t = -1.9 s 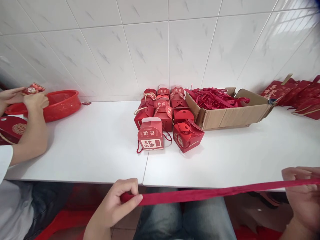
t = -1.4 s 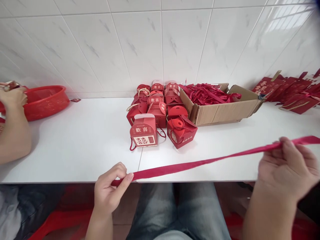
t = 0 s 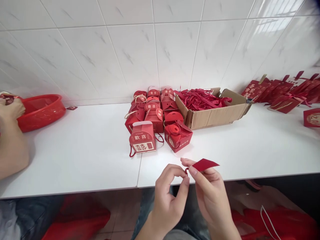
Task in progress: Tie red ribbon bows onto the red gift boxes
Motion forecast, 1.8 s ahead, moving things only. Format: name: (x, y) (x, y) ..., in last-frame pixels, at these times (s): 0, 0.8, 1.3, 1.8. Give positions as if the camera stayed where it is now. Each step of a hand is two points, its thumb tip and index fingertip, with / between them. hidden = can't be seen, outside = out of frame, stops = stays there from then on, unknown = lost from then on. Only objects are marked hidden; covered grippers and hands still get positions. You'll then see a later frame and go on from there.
red satin ribbon: (195, 167) (195, 173) (186, 179) (184, 180)
left hand: (187, 180)/(188, 179) (186, 184)/(189, 180) (179, 182)/(177, 191) (166, 198)/(162, 218)
right hand: (189, 167)/(189, 163) (192, 175)/(189, 172) (192, 174)/(191, 170) (210, 149)/(209, 151)

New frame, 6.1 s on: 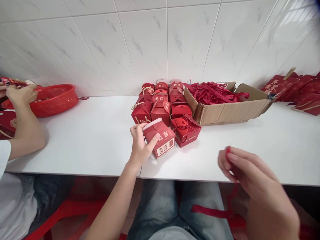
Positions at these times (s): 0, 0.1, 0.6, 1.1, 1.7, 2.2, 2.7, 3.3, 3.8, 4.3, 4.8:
red satin ribbon: (231, 197) (217, 189) (201, 183) (200, 182) (201, 183) (179, 157) (170, 146) (181, 160) (167, 144) (153, 135) (165, 147)
red gift box with red cord handles: (159, 138) (163, 143) (167, 156) (167, 156) (168, 158) (165, 156) (164, 159) (165, 160) stops
left hand: (158, 135)/(148, 125) (161, 140)/(151, 131) (159, 149)/(163, 140) (164, 147)/(172, 144) (164, 139)/(168, 140) (158, 131)/(158, 121) (152, 137)/(150, 134) (148, 133)/(151, 138) (142, 116)/(143, 123) (92, 58)/(103, 75) (102, 69)/(104, 64)
right hand: (226, 154)/(230, 175) (198, 153)/(201, 170) (178, 150)/(191, 164) (177, 147)/(188, 162) (177, 144)/(187, 160) (201, 122)/(198, 134) (160, 137)/(167, 147) (157, 137)/(158, 143) (181, 150)/(188, 163) (198, 167)/(183, 175) (257, 135)/(241, 141)

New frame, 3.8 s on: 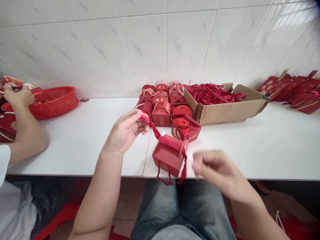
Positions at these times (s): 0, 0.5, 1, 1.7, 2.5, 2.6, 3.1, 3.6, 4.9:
red satin ribbon: (170, 142) (157, 133) (170, 143) (203, 141) (185, 149) (185, 151) (184, 151) (181, 123) (176, 121)
red gift box with red cord handles: (170, 156) (170, 156) (170, 156) (179, 162) (184, 167) (185, 168) (183, 169) (182, 168) (181, 161)
left hand: (147, 116)/(148, 123) (104, 63)/(114, 78) (115, 72)/(116, 68) (168, 83)/(163, 73) (183, 85)/(171, 82) (185, 82)/(174, 74) (188, 79)/(173, 72) (199, 92)/(188, 63) (179, 119)/(184, 115)
right hand: (185, 147)/(191, 159) (200, 165)/(186, 173) (254, 131)/(240, 137) (242, 78)/(232, 78) (227, 76)/(219, 79) (222, 81)/(217, 83) (206, 80)/(200, 85) (198, 80)/(188, 104) (190, 114)/(180, 112)

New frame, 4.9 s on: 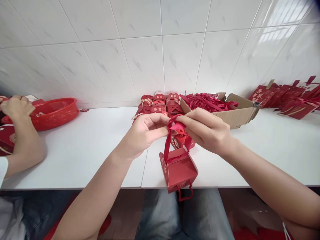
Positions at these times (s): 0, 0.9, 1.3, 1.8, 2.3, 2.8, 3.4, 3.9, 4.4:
red satin ribbon: (171, 132) (172, 134) (177, 151) (176, 156) stops
left hand: (175, 130)/(179, 127) (139, 136)/(130, 134) (122, 165)/(115, 162) (121, 168)/(119, 162) (171, 164)/(172, 154) (172, 164)/(173, 152) (171, 163)/(162, 152) (166, 152)/(157, 162) (167, 152)/(156, 161)
right hand: (184, 126)/(174, 124) (208, 121)/(201, 124) (229, 140)/(226, 144) (233, 151)/(231, 151) (182, 169)/(171, 145) (179, 170)/(169, 152) (184, 159)/(187, 157) (186, 152)/(193, 163) (187, 153)/(198, 158)

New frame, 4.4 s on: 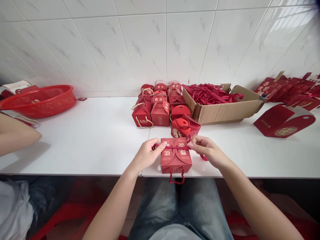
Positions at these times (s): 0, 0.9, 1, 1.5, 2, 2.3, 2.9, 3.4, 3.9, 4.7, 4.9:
red satin ribbon: (175, 148) (185, 141) (183, 142) (182, 142) (178, 140) (179, 141) (179, 140) (178, 144) (173, 144) (178, 142) (177, 142)
left hand: (167, 142)/(157, 151) (175, 151)/(175, 151) (178, 148)/(177, 146) (175, 141)/(177, 141) (179, 146)/(179, 139) (178, 135)/(178, 140) (177, 133)/(177, 137) (164, 144)/(154, 153) (172, 140)/(165, 150) (175, 146)/(168, 149) (174, 145)/(167, 148)
right hand: (188, 144)/(199, 149) (190, 147)/(189, 143) (187, 147)/(186, 143) (186, 147)/(182, 141) (178, 143)/(176, 146) (177, 145)/(177, 145) (176, 144)/(175, 147) (177, 147)/(177, 148) (176, 146)/(170, 149) (176, 147)/(183, 144) (176, 147)/(185, 143)

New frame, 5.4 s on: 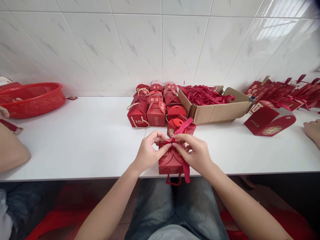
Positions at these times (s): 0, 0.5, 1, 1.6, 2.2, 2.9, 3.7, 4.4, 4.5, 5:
left hand: (170, 144)/(165, 142) (170, 143)/(168, 141) (171, 139)/(169, 138) (170, 144)/(172, 145) (169, 143)/(172, 145) (169, 141)/(173, 145) (167, 143)/(169, 142) (170, 147)/(169, 145) stops
right hand: (176, 143)/(173, 141) (175, 144)/(173, 147) (175, 143)/(172, 147) (177, 151)/(171, 145) (188, 143)/(183, 133) (179, 141)/(174, 137) (185, 147)/(175, 144) (184, 144)/(185, 141) (184, 143)/(185, 141) (181, 140)/(184, 140)

